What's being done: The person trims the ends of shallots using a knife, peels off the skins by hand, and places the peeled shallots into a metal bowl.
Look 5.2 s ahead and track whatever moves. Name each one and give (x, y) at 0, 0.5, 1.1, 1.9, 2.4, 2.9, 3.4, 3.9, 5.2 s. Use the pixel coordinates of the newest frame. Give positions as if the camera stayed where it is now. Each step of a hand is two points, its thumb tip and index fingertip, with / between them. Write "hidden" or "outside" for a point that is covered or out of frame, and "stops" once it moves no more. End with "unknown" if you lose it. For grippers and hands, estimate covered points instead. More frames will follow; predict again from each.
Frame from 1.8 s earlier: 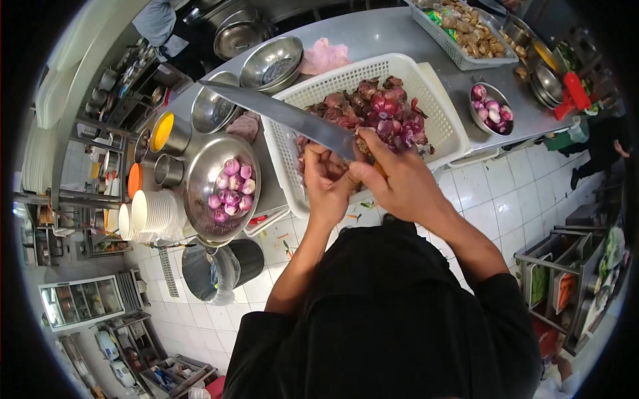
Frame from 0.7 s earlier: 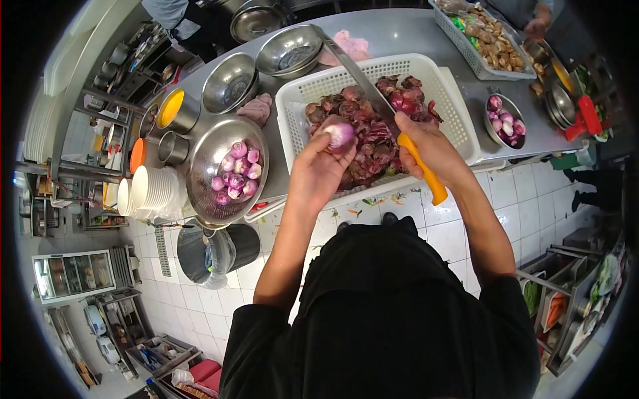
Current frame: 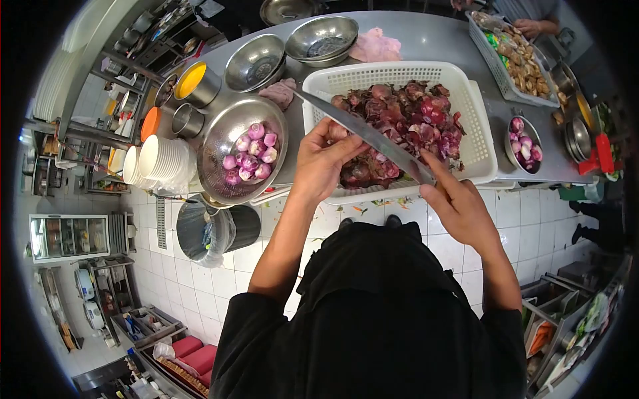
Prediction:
long knife with yellow handle: (384, 146) (384, 156) (378, 124) (396, 116) (386, 112) (356, 121) (354, 119) (386, 105) (371, 145)
purple shallot: (341, 134) (351, 126) (383, 161) (364, 150) (358, 141) (357, 140) (358, 141) (352, 135) (350, 140)
left hand: (351, 139)/(351, 114) (343, 134)/(346, 120) (388, 174)/(389, 143) (358, 157)/(358, 127) (359, 145)/(345, 129) (362, 142)/(346, 127) (363, 148)/(348, 130) (345, 136)/(343, 118) (347, 136)/(353, 127)
right hand: (424, 189)/(427, 154) (429, 205)/(435, 164) (406, 160)/(408, 128) (413, 135)/(402, 129) (404, 135)/(402, 119) (389, 155)/(390, 130) (382, 150)/(379, 138) (407, 127)/(409, 163) (405, 181)/(406, 156)

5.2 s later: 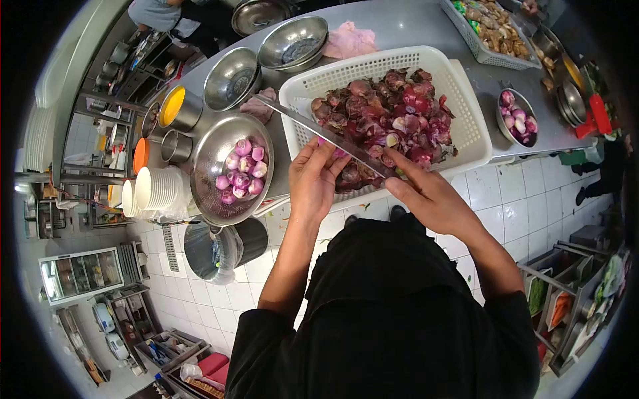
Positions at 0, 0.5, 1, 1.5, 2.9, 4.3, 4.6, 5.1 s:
long knife with yellow handle: (351, 150) (337, 143) (359, 121) (355, 128) (382, 116) (390, 106) (385, 105) (335, 119)
purple shallot: (330, 147) (335, 151) (343, 147) (331, 145) (336, 141) (338, 135) (340, 133) (348, 141)
left hand: (326, 144)/(332, 133) (342, 151)/(345, 139) (344, 156)/(347, 135) (336, 153)/(336, 135) (342, 152)/(333, 124) (339, 149)/(333, 120) (344, 143)/(336, 122) (360, 143)/(358, 131)
right hand: (391, 183)/(391, 154) (375, 180)/(384, 142) (380, 141)/(374, 133) (382, 159)/(392, 125) (393, 128)/(386, 116) (403, 119)/(402, 142) (400, 123)/(399, 102) (376, 160)/(380, 125)

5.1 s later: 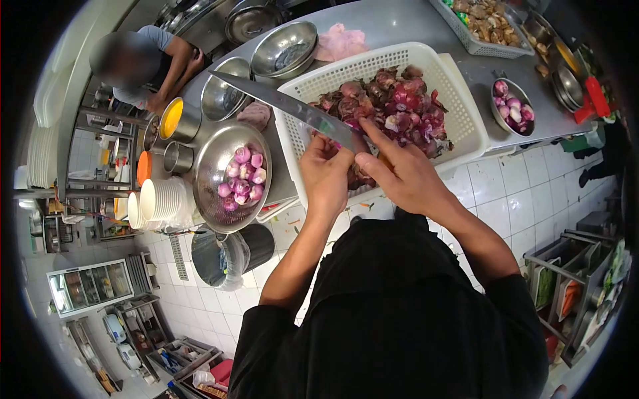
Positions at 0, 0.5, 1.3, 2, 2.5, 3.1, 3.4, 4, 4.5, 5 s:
long knife with yellow handle: (321, 123) (362, 93) (331, 130) (377, 114) (327, 138) (328, 139) (328, 136) (370, 100) (390, 99) (385, 90)
purple shallot: (337, 143) (343, 147) (348, 143) (335, 141) (343, 148) (345, 145) (345, 142) (348, 150) (322, 148) (219, 180)
left hand: (350, 144)/(347, 132) (345, 160)/(336, 131) (357, 157)/(354, 136) (336, 152)/(328, 127) (342, 149)/(339, 134) (347, 154)/(342, 136) (350, 153)/(339, 135) (347, 163)/(335, 130) (311, 167)/(300, 140) (220, 183)/(207, 177)
right hand: (363, 160)/(367, 125) (385, 117)/(390, 149) (376, 163)/(375, 132) (393, 131)/(385, 127) (368, 174)/(373, 129) (372, 176)/(377, 128) (370, 172)/(373, 132) (391, 123)/(384, 128) (408, 119)/(403, 132) (405, 114)/(404, 130)

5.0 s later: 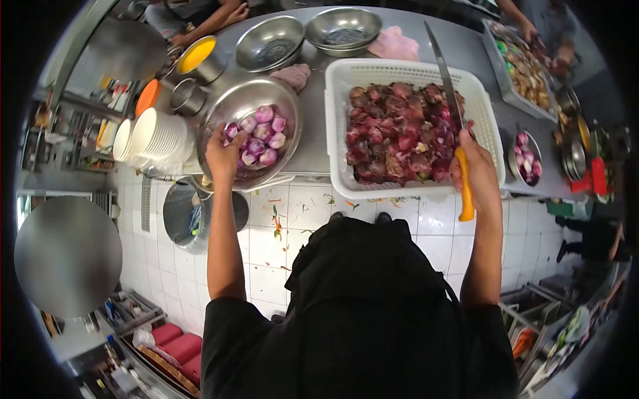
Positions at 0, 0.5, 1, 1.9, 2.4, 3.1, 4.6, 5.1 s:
long knife with yellow handle: (452, 106) (498, 140) (515, 144) (509, 149) (514, 153) (525, 164) (447, 128) (466, 124)
purple shallot: (231, 132) (244, 114) stops
left hand: (237, 134)/(224, 123) (376, 93)/(379, 84) (362, 100)/(360, 93) (365, 84)/(368, 73) (467, 135)/(473, 122) (457, 138)/(469, 126) (433, 142)/(428, 117) (421, 138)/(422, 107)
right hand: (464, 133)/(453, 145) (503, 164)/(496, 155) (521, 168)/(514, 156) (518, 170)/(510, 157) (522, 175)/(513, 163) (531, 182)/(521, 171) (461, 167)/(467, 142) (481, 148)/(472, 199)

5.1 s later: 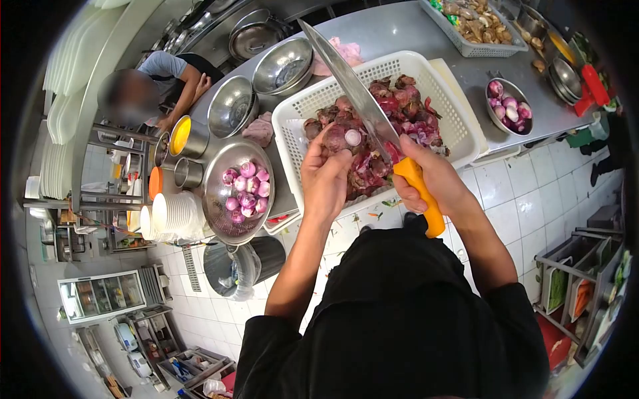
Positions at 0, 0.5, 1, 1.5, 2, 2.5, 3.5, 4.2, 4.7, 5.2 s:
long knife with yellow handle: (375, 120) (359, 128) (335, 143) (325, 142) (331, 139) (323, 132) (345, 112) (359, 117) (379, 106) (353, 110)
purple shallot: (342, 140) (343, 144) (335, 149) (328, 149) (333, 153) (336, 151) (339, 134) (348, 140) (332, 139) (345, 133)
left hand: (346, 152)/(337, 123) (342, 150)/(338, 129) (333, 152)/(333, 132) (328, 154)/(319, 137) (342, 160)/(326, 141) (344, 151)/(329, 139) (329, 150)/(323, 133) (349, 151)/(342, 126) (328, 148)/(324, 128) (347, 141)/(336, 127)
right hand: (403, 135)/(415, 192) (386, 153)/(370, 166) (371, 175)/(375, 148) (366, 176)/(371, 145) (363, 171)/(372, 139) (364, 174)/(374, 142) (372, 142)/(378, 125) (386, 129)/(379, 149) (395, 118)/(392, 116) (376, 138)/(381, 116)

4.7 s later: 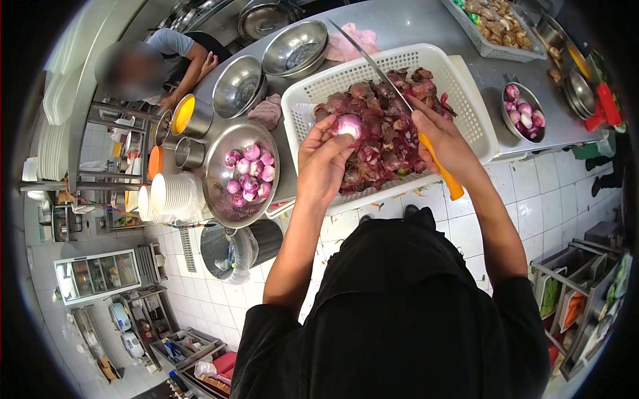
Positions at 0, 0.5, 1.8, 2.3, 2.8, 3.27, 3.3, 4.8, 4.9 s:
long knife with yellow handle: (399, 98) (373, 100) (396, 106) (348, 114) (395, 98) (389, 113) (376, 111) (344, 131) (343, 131)
purple shallot: (347, 128) (362, 123) (361, 125) (362, 126) (358, 139) (360, 133) (361, 133) (367, 136) (366, 137)
left hand: (343, 137)/(339, 115) (364, 132)/(353, 116) (361, 134)/(355, 112) (361, 134)/(353, 119) (353, 150)/(347, 120) (353, 138)/(357, 120) (354, 138)/(358, 120) (363, 150)/(359, 128) (361, 152)/(358, 127)
right hand: (417, 112)/(411, 110) (397, 132)/(401, 108) (410, 121)/(402, 110) (380, 153)/(391, 117) (412, 118)/(410, 146) (408, 141)/(407, 118) (405, 147)/(406, 120) (389, 174)/(394, 131) (390, 174)/(391, 136)

